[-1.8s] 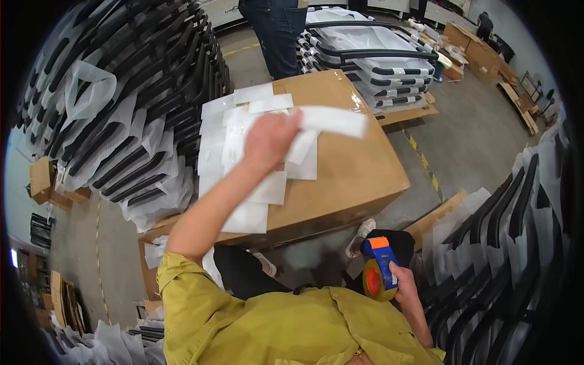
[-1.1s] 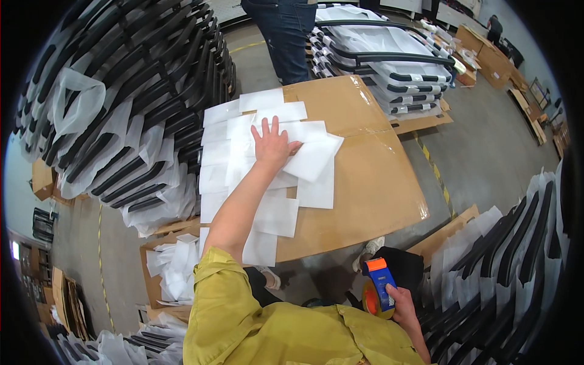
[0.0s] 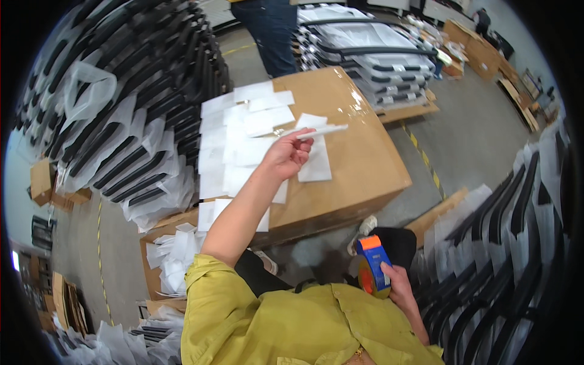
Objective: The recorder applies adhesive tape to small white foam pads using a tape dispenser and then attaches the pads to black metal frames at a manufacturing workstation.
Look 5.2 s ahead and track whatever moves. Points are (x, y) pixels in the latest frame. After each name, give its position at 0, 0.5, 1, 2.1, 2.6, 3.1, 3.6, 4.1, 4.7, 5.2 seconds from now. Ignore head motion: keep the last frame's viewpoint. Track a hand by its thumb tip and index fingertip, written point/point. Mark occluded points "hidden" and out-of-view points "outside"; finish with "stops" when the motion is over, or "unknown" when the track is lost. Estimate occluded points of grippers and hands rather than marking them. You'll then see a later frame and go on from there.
blue and orange tape dispenser: (373, 266) (375, 266) (378, 269) (375, 270) (376, 265) (378, 186) (376, 182) (376, 182) (367, 148) (367, 160)
white foam pad: (312, 133) (326, 158) (326, 158) (336, 140) (339, 155) (331, 153) (287, 102) (291, 123) (264, 118) (265, 118)
white foam pad: (327, 130) (361, 185) (353, 190) stops
left hand: (307, 130)/(314, 133) (353, 197)/(351, 189) (377, 231)/(374, 237) (332, 149)/(336, 142) (335, 170)/(344, 162) (337, 171)/(345, 162) (273, 100)/(272, 91) (281, 135)/(285, 126) (254, 123)/(251, 116) (253, 123)/(251, 115)
right hand: (385, 265)/(375, 267) (387, 271)/(377, 271) (389, 290)/(387, 282) (385, 288)/(385, 282) (386, 281)/(384, 275) (395, 191)/(384, 187) (390, 183)/(379, 183) (388, 184)/(378, 183) (357, 167)/(376, 164) (352, 155)/(364, 134)

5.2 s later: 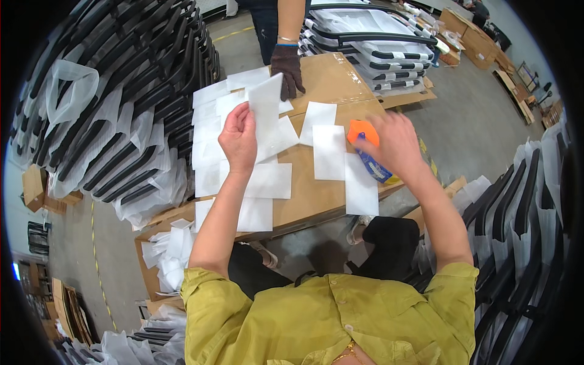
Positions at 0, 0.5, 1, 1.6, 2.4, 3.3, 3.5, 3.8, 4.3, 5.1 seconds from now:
white foam pad: (266, 108) (274, 105) (283, 132) (341, 172) (395, 163) (367, 132) (355, 120) (330, 89) (262, 57) (274, 87)
white foam pad: (279, 137) (279, 137) (270, 146) (265, 177) (208, 133) (263, 135) stops
left hand: (252, 114)/(249, 105) (250, 160)/(254, 154) (236, 142)/(289, 146) (236, 162)/(268, 145) (205, 133)/(218, 122) (263, 134)/(274, 139) (262, 143)/(276, 152) (266, 155)/(282, 158) (210, 231)/(218, 223) (373, 226)/(375, 197)
right hand: (360, 149)/(374, 126) (289, 98)/(296, 90) (318, 125)/(321, 113) (380, 159)/(375, 147) (427, 161)/(422, 148) (399, 124)/(391, 117) (385, 111)/(378, 107) (361, 84)/(363, 84) (294, 55)/(283, 50) (320, 55)/(320, 54)

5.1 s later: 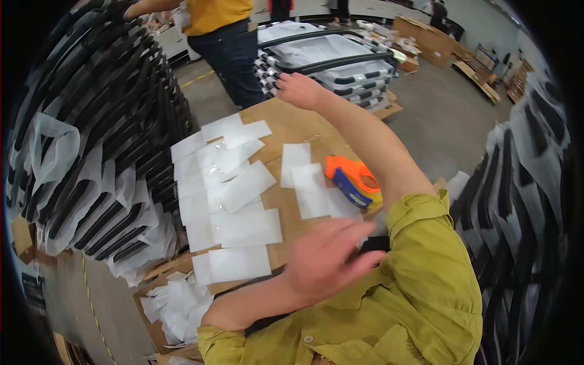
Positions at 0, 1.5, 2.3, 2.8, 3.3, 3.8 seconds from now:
blue and orange tape dispenser: (355, 183) (340, 175) (386, 226) (374, 255) (375, 262) (359, 249)
left hand: (365, 254)/(361, 230) (317, 241)/(319, 225) (378, 191)/(380, 198) (374, 233)/(370, 234) (350, 199)/(343, 199) (328, 184)/(318, 177)
right hand: (287, 97)/(288, 96) (353, 192)/(370, 179) (415, 264)/(413, 246) (401, 289)/(397, 275) (398, 285)/(394, 281) (382, 258)/(375, 259)

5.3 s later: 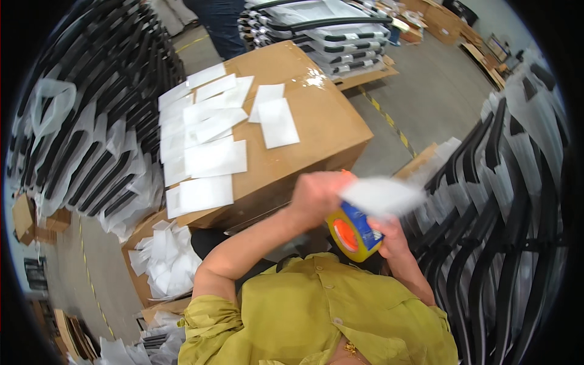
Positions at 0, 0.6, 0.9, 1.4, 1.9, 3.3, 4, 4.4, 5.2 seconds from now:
blue and orange tape dispenser: (353, 228) (349, 218) (346, 208) (346, 206) (346, 218) (355, 200) (342, 198) (340, 216) (357, 225)
white foam pad: (381, 196) (274, 56) (254, 48) (251, 60) (245, 60) stops
white foam pad: (278, 123) (278, 123) (278, 123) (278, 123) (282, 126) (299, 153) (299, 153) (301, 154) (336, 111)
left hand: (351, 192)/(355, 183) (258, 70)/(253, 59) (245, 56)/(239, 50) (248, 62)/(239, 58) (278, 118)/(278, 98) (293, 134)/(288, 134) (282, 176)/(293, 192) (309, 163)/(310, 164) (304, 134)/(304, 111)
right hand: (372, 218)/(359, 214) (361, 213)/(353, 217) (355, 208)/(349, 216) (355, 206)/(350, 214) (356, 221)/(350, 226) (372, 216)/(366, 212) (354, 204)/(350, 205) (352, 229)/(349, 227) (369, 217)/(359, 220)

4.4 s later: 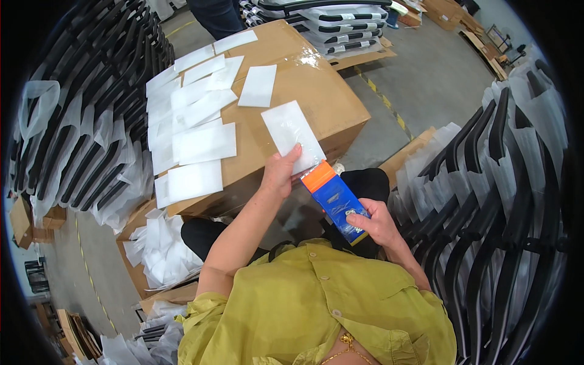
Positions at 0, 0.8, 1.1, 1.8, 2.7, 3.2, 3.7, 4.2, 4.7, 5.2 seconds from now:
blue and orange tape dispenser: (336, 203) (353, 210) (344, 199) (333, 187) (345, 204) (345, 212) (338, 209) (324, 182) (332, 207) (341, 217)
white foam pad: (293, 137) (332, 92) (252, 36) (248, 50) stops
white foam pad: (258, 86) (258, 86) (258, 86) (258, 86) (285, 112) (290, 129) (290, 129) (290, 129) (290, 148) (299, 130)
left hand: (303, 146)/(303, 147) (297, 116)/(296, 91) (243, 53)/(235, 41) (240, 56)/(231, 58) (273, 114)/(275, 105) (316, 165)/(313, 166) (281, 124)/(277, 126) (273, 109)/(268, 101) (294, 160)/(305, 168) (312, 164)/(313, 158)
right hand: (348, 216)/(345, 214) (365, 203)/(355, 206) (355, 196)/(348, 202) (345, 191)/(340, 199) (358, 213)/(345, 214) (363, 238)/(356, 229) (354, 227)/(350, 222) (334, 188)/(327, 194) (344, 214)/(334, 212) (356, 223)/(344, 222)

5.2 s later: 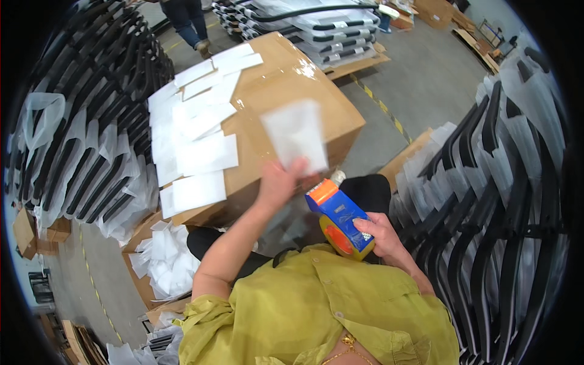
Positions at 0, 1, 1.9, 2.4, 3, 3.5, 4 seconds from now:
blue and orange tape dispenser: (340, 219) (353, 165) (329, 100) stops
white foam pad: (296, 138) (271, 73) (104, 131) (101, 174) (170, 107) (168, 102) (174, 105)
left hand: (310, 170)/(311, 164) (259, 84)/(252, 79) (114, 152)/(121, 146) (109, 197)/(114, 187) (177, 115)/(188, 109) (178, 106)/(183, 103) (184, 110)/(189, 109)
right hand: (355, 224)/(344, 225) (367, 178)/(361, 173) (245, 88)/(233, 82) (245, 95)/(227, 92) (236, 95)/(228, 89) (235, 101)/(228, 97) (223, 101)/(223, 97)

